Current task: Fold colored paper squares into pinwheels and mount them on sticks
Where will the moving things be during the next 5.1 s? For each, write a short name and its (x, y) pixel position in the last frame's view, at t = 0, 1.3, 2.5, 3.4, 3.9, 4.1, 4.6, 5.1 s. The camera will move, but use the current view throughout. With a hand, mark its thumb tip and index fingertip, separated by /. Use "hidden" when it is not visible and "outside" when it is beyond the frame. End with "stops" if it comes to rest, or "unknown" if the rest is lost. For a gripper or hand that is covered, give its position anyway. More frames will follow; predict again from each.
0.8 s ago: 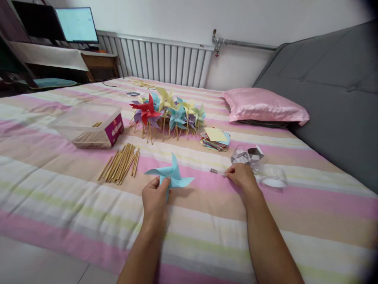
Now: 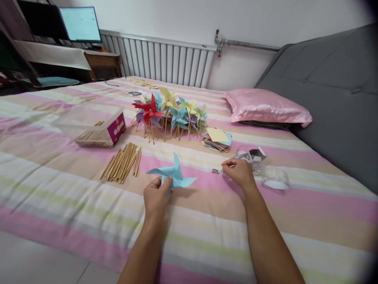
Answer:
light blue paper pinwheel: (172, 177) (173, 177) (174, 177) (175, 177) (178, 176) stops
small metal thumbtack: (222, 165) (203, 176) (205, 178) (198, 171) (181, 184) stops
left hand: (173, 177)/(171, 181) (173, 177)/(171, 182) (173, 178)/(172, 182) (175, 177)/(174, 180) (178, 178)/(178, 181) (180, 178)/(180, 183) (182, 179)/(183, 180) (183, 180)/(184, 181)
right hand: (225, 167)/(222, 166) (210, 177)/(203, 176) (208, 175)/(203, 178) (200, 172)/(200, 173) (180, 183)/(180, 182) (180, 183)/(180, 183) (182, 181)/(182, 180) (185, 180)/(184, 183)

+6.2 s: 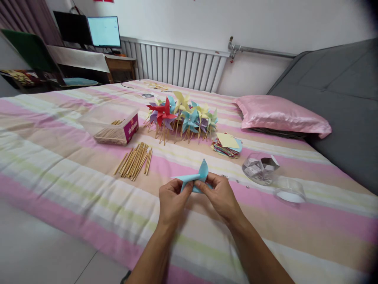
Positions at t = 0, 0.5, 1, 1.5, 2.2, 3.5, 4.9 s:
light blue paper pinwheel: (195, 178) (194, 178) (195, 178) (196, 179) (194, 179) (206, 175) (237, 177)
thin wooden stick: hidden hidden hidden hidden hidden (146, 161) (210, 170)
left hand: (194, 181)/(194, 184) (193, 181)/(193, 183) (194, 181)/(193, 182) (195, 183)/(194, 185) (195, 184)/(193, 186) (153, 170)/(153, 166) (202, 178)/(202, 179)
right hand: (195, 181)/(192, 181) (195, 181)/(192, 182) (195, 182)/(192, 183) (195, 181)/(192, 181) (196, 183)/(193, 181) (204, 176)/(204, 174) (234, 174)/(230, 175)

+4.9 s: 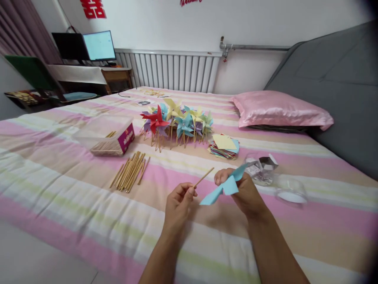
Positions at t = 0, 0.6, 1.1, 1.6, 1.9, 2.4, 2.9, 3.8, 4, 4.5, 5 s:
light blue paper pinwheel: (227, 185) (230, 189) (227, 190) (227, 189) (223, 188) (218, 189) (212, 189) (210, 194) (210, 195) (213, 196) (215, 197)
thin wooden stick: (203, 178) (212, 184) (211, 183) (212, 183) (209, 181) (213, 182) (206, 182) (205, 185) stops
left hand: (194, 187)/(195, 188) (204, 191)/(203, 188) (205, 190)/(204, 189) (204, 191)/(202, 189) (203, 190)/(199, 186) (207, 197)/(211, 188) (199, 196)/(205, 195) (199, 194)/(201, 188) (198, 194)/(201, 187) (199, 197)/(203, 188) (199, 198)/(205, 191)
right hand: (224, 183)/(221, 184) (227, 184)/(228, 181) (222, 183)/(226, 182) (224, 182)/(225, 182) (222, 182)/(221, 182) (217, 183)/(217, 182) (212, 184)/(212, 183) (210, 187)/(210, 187) stops

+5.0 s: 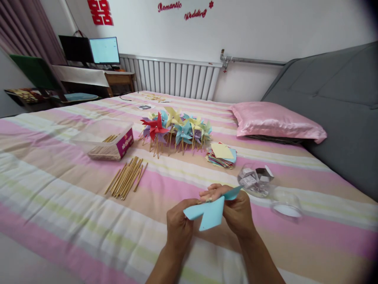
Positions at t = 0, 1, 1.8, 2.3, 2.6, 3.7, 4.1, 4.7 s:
light blue paper pinwheel: (212, 210) (198, 177) (217, 183) (218, 184) (213, 181) (195, 173) stops
thin wooden stick: (201, 199) (196, 196) (208, 201) (208, 201) (206, 199) (197, 193) (196, 188) (197, 189)
small metal thumbtack: hidden (198, 177) hidden hidden (213, 181) (195, 173) hidden hidden
left hand: (196, 209)/(202, 204) (201, 201)/(202, 200) (209, 207)/(211, 208) (206, 210)/(211, 214) (205, 208)/(209, 213) (202, 202)/(203, 203) stops
right hand: (207, 201)/(210, 201) (215, 180)/(211, 175) (215, 182)/(216, 183) (216, 183)/(217, 183) (215, 181)/(212, 178) (222, 177)/(223, 178) (202, 193)/(209, 182) (203, 192)/(206, 186)

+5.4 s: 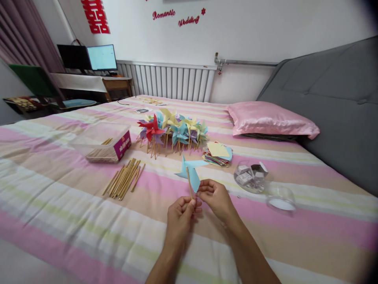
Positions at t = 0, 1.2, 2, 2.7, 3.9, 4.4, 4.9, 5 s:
light blue paper pinwheel: (191, 172) (182, 169) (186, 171) (192, 170) (204, 175) (204, 181) (199, 175) (198, 174)
thin wooden stick: (190, 185) hidden hidden (194, 191) (195, 190) (192, 193) (189, 190) (188, 189)
small metal thumbtack: hidden (183, 169) (187, 171) (192, 170) (204, 175) (204, 181) (198, 175) (197, 174)
left hand: (197, 199)/(198, 201) (195, 199)/(199, 203) (200, 203)/(203, 199) (199, 201)/(203, 203) (192, 198)/(196, 202) (185, 199)/(188, 208) unknown
right hand: (198, 194)/(199, 186) (184, 195)/(180, 180) (179, 200)/(180, 179) (198, 182)/(200, 180) (219, 178)/(213, 171) (213, 186)/(213, 187) (219, 178)/(223, 164) (221, 176)/(225, 164)

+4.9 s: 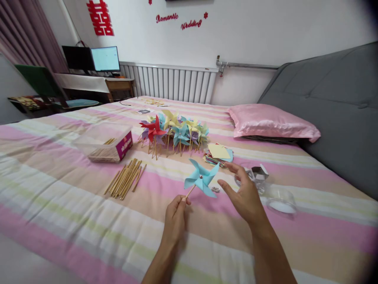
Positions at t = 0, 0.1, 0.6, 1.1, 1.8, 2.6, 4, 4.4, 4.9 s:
light blue paper pinwheel: (200, 176) (199, 175) (189, 169) (199, 172) (205, 174) (212, 179) (213, 180) (217, 178) (200, 170)
thin wooden stick: (190, 191) (190, 190) (188, 188) (195, 190) (198, 194) (204, 197) (206, 199) (209, 198) (198, 190)
small metal thumbtack: (200, 176) (198, 175) (189, 169) (199, 172) (205, 174) (212, 179) (212, 181) (216, 179) (200, 170)
right hand: (220, 180)/(224, 166) (223, 177)/(227, 165) (216, 180)/(215, 177) (212, 179)/(211, 190) (218, 175)/(217, 185) (233, 168)/(226, 173) (213, 180)/(212, 178) (215, 178)/(215, 175) (214, 176)/(214, 181)

